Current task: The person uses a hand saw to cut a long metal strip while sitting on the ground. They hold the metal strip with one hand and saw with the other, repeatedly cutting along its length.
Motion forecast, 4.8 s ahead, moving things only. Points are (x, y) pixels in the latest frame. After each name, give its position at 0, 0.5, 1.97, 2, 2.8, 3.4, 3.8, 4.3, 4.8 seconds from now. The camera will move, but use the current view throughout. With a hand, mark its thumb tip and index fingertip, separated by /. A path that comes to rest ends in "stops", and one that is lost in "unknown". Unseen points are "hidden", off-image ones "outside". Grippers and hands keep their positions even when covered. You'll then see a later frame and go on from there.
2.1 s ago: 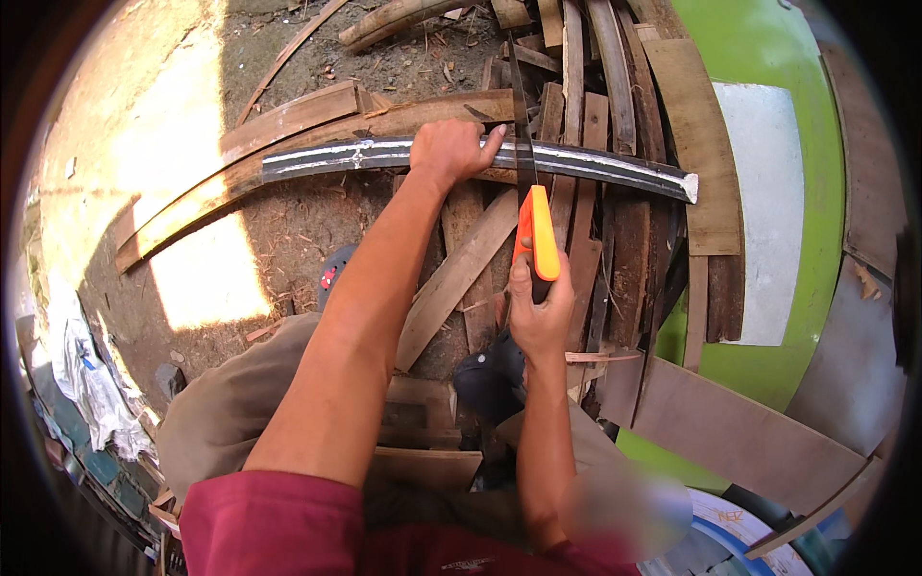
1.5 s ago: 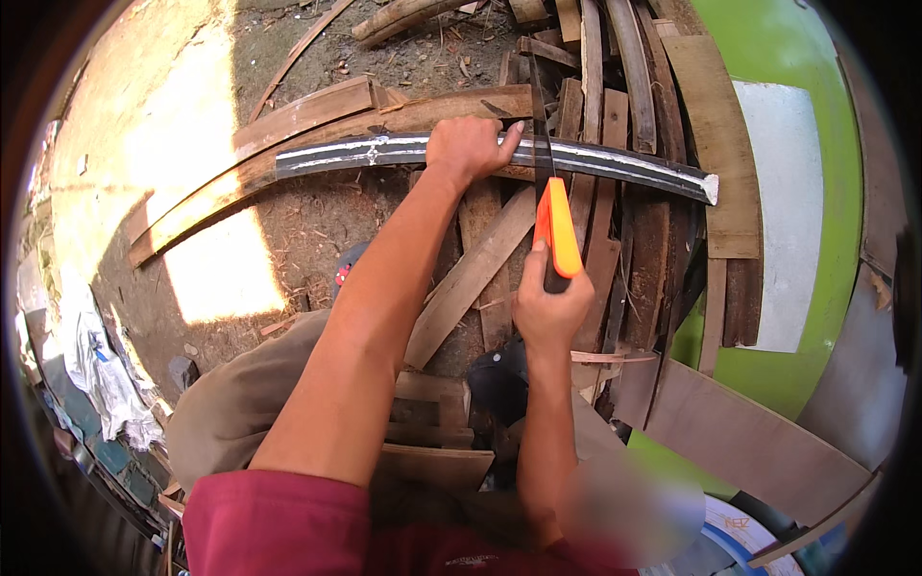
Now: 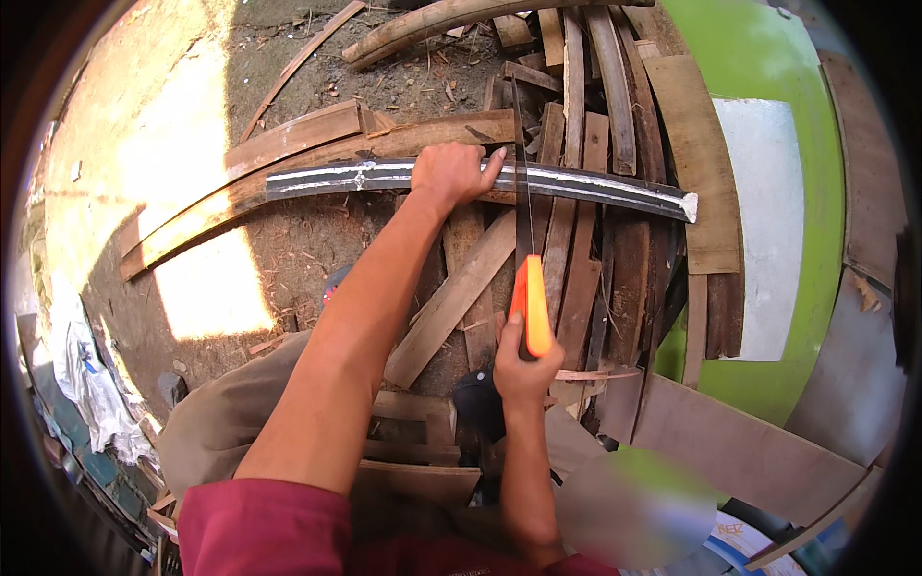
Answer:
hand saw with orange handle: (527, 245) (527, 297) (567, 403) (568, 403) (532, 373) (519, 320) (513, 325) (523, 305) (527, 268)
long wooden strip with black-and-white track: (484, 176) (484, 176) (497, 191) (497, 192) (498, 148) (489, 149) stops
left hand: (507, 153)/(475, 166) (505, 153)/(474, 168) (491, 209)/(484, 174) (488, 207)/(484, 174) (495, 171)/(487, 131) (512, 166)/(498, 138) (511, 150)/(499, 140) (512, 151)/(501, 140) (518, 155)/(497, 143)
right hand: (515, 326)/(516, 325) (513, 368)/(516, 360) (527, 494)/(522, 500) (527, 495)/(522, 501) (507, 462)/(510, 467) (492, 408)/(494, 416) (483, 413)/(486, 431) (498, 394)/(500, 403) (504, 345)/(503, 349)

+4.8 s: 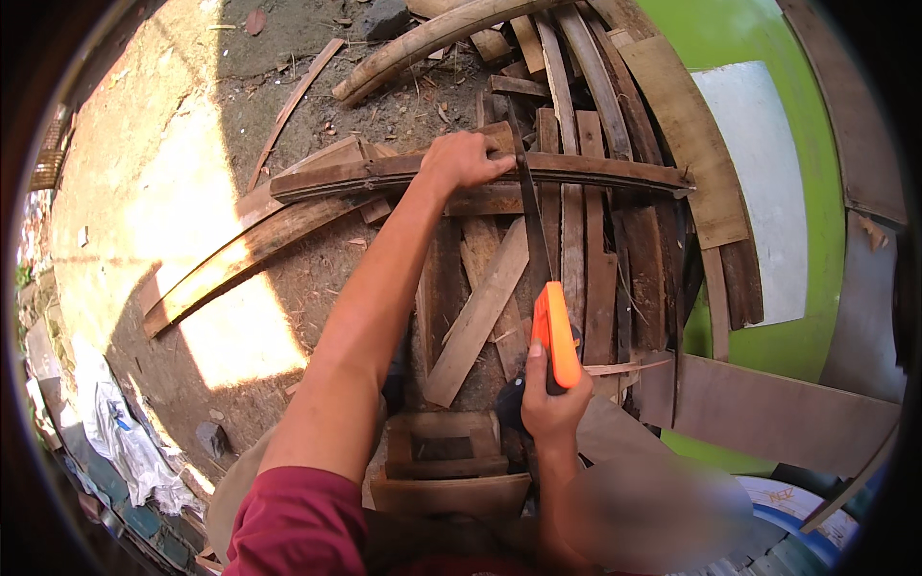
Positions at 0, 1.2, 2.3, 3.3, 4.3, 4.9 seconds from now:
hand saw with orange handle: (542, 271) (566, 213) (629, 204) (763, 345) (791, 357) (675, 314)
long wooden strip with black-and-white track: (484, 167) (486, 168) (496, 197) (476, 203) (501, 193) (506, 188)
left hand: (512, 164)/(491, 156) (501, 139)/(478, 143) (490, 225)/(471, 186) (453, 224)/(444, 188) (494, 215)/(489, 172) (499, 211)/(495, 172)
right hand: (533, 347)/(533, 351) (549, 287)/(544, 295) (643, 270)/(639, 255) (734, 396)/(729, 378) (748, 432)/(734, 401) (658, 393)/(654, 379)

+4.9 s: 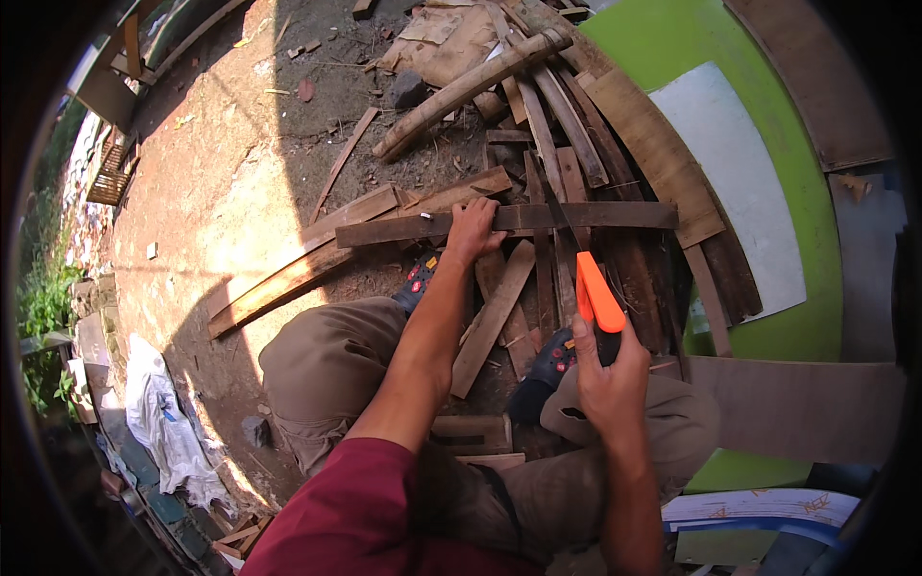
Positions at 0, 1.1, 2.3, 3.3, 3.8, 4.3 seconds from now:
hand saw with orange handle: (583, 264) (563, 263) (560, 294) (554, 284) (537, 193) (535, 237)
long wooden strip with black-and-white track: (504, 217) (503, 221) (522, 211) (513, 212) (507, 170) (517, 208)
left hand: (501, 236)/(494, 205) (472, 189)/(467, 211) (497, 176)/(489, 203) (496, 178)/(492, 206) (473, 144)/(472, 171) (480, 175)/(474, 199)
right hand: (574, 320)/(587, 323) (568, 327)/(581, 325) (551, 373)/(566, 378) (554, 342)/(557, 340) (537, 237)/(542, 239) (529, 279)/(537, 288)

